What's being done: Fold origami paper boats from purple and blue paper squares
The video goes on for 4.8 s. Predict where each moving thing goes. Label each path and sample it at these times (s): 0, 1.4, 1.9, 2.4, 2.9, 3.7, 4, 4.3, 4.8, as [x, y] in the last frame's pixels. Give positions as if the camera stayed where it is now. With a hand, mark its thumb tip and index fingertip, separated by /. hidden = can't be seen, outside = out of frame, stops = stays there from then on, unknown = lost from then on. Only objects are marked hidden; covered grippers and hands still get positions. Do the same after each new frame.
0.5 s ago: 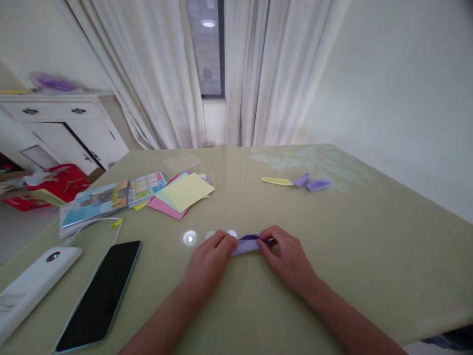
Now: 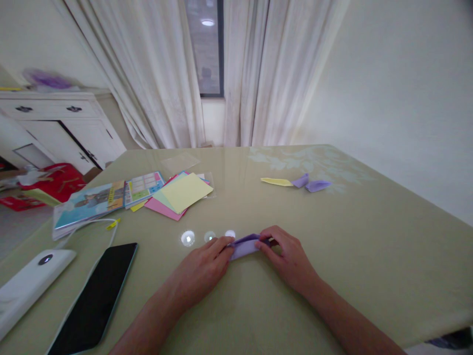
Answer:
purple paper boat: [245, 247] [247, 252] [247, 266] [251, 270] [239, 249] [234, 253] [231, 256] stops
left hand: [224, 256]/[236, 250] [237, 254]/[236, 257] [240, 281]/[239, 280] [243, 281]/[234, 267] [232, 256]/[227, 248] [230, 255]/[228, 256] [229, 252]/[225, 254] [230, 254]/[228, 256] [229, 248]/[226, 253]
right hand: [257, 243]/[259, 241] [259, 255]/[249, 256] [259, 255]/[262, 264] [262, 262]/[263, 268] [234, 248]/[231, 247] [234, 252]/[234, 254] [233, 249]/[232, 252] [232, 248]/[233, 254] [232, 252]/[231, 245]

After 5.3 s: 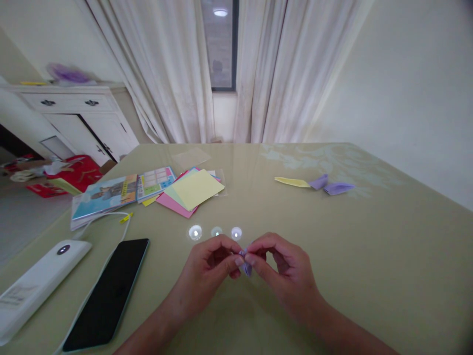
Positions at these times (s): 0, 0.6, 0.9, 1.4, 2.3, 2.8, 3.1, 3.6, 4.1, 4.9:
purple paper boat: [246, 263] [249, 253] [251, 253] [247, 261] [248, 271] [240, 265] [241, 263] [239, 259] [241, 270] [236, 268]
left hand: [247, 256]/[242, 259] [223, 252]/[226, 248] [222, 244]/[225, 246] [240, 260]/[243, 255] [246, 277]/[246, 268] [245, 275]/[247, 264] [239, 268]/[248, 257] [238, 265]/[244, 248] [244, 268]/[249, 264] [241, 258]/[241, 269]
right hand: [249, 256]/[248, 255] [264, 236]/[264, 238] [277, 251]/[274, 247] [249, 285]/[248, 259] [254, 284]/[252, 272] [248, 271]/[247, 268] [250, 266]/[247, 267] [250, 265]/[251, 266] [251, 266]/[250, 265] [247, 265]/[245, 261]

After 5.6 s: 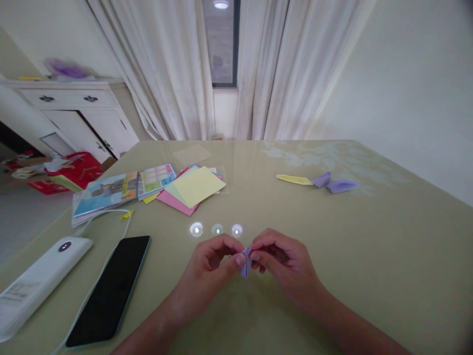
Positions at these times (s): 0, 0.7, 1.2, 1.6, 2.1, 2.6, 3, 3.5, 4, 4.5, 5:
purple paper boat: [245, 261] [239, 264] [240, 256] [245, 247] [243, 250] [243, 250] [241, 251] [242, 245] [243, 247] [247, 253] [248, 255]
left hand: [246, 255]/[245, 258] [243, 258]/[239, 256] [239, 252]/[240, 243] [232, 245]/[230, 255] [231, 252]/[235, 255] [230, 257]/[240, 257] [231, 260]/[235, 257] [230, 249]/[233, 248] [233, 248]/[227, 251] [236, 262]/[230, 260] [239, 264]/[245, 267]
right hand: [250, 253]/[251, 256] [247, 258]/[246, 260] [258, 246]/[255, 250] [274, 226]/[267, 232] [256, 265]/[253, 252] [253, 257]/[247, 259] [251, 256]/[244, 259] [254, 252]/[251, 254] [258, 240]/[258, 245] [255, 257]/[257, 249] [254, 262]/[257, 264]

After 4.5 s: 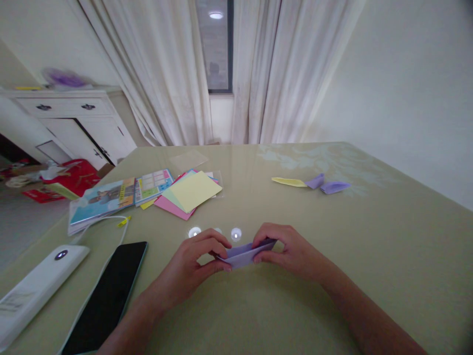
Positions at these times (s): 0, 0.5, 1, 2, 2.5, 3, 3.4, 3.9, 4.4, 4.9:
purple paper boat: [243, 255] [244, 257] [239, 252] [240, 270] [246, 247] [241, 257] [239, 253] [238, 255] [240, 253] [237, 240]
left hand: [232, 265]/[226, 263] [235, 267]/[242, 270] [232, 259]/[229, 265] [209, 263]/[210, 265] [220, 243]/[220, 223] [236, 261]/[239, 259] [235, 262]/[238, 263] [238, 265]/[241, 267] [232, 255]/[234, 241] [212, 226]/[213, 214]
right hand: [251, 259]/[253, 251] [249, 265]/[253, 266] [247, 253]/[249, 255] [270, 290]/[269, 278] [249, 263]/[255, 262] [246, 262]/[246, 258] [248, 264]/[244, 262] [248, 263]/[245, 262] [250, 257]/[244, 251] [267, 237]/[261, 238]

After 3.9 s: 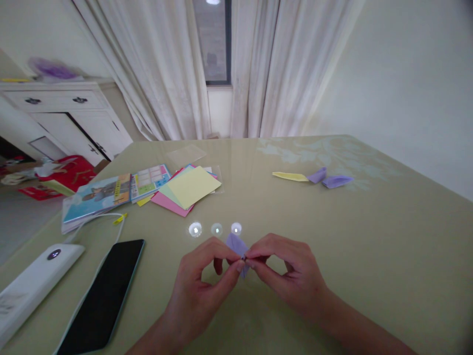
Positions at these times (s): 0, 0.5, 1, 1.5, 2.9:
purple paper boat: [239, 252] [241, 250] [238, 237] [239, 252] [252, 237]
left hand: [239, 262]/[242, 264] [232, 253]/[235, 238] [212, 223]/[213, 210] [207, 239]/[210, 241] [251, 222]/[245, 219]
right hand: [249, 260]/[246, 260] [251, 255]/[245, 248] [269, 234]/[263, 235] [270, 242]/[268, 242] [288, 282]/[268, 264]

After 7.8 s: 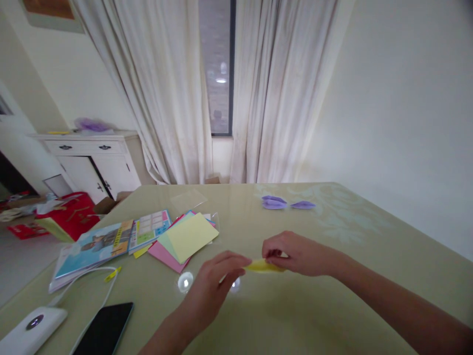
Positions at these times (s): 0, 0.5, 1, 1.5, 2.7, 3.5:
yellow paper boat: [262, 266] [246, 318] [247, 322] [249, 323] [245, 317] [318, 221]
left hand: [243, 271]/[253, 265] [241, 322]/[239, 322] [238, 323]/[235, 324] [237, 316]/[233, 321] [217, 338]/[213, 337] [191, 258]/[193, 243]
right hand: [268, 259]/[268, 265] [248, 324]/[249, 318] [240, 318]/[244, 316] [242, 314]/[244, 318] [270, 324]/[268, 312] [316, 228]/[318, 234]

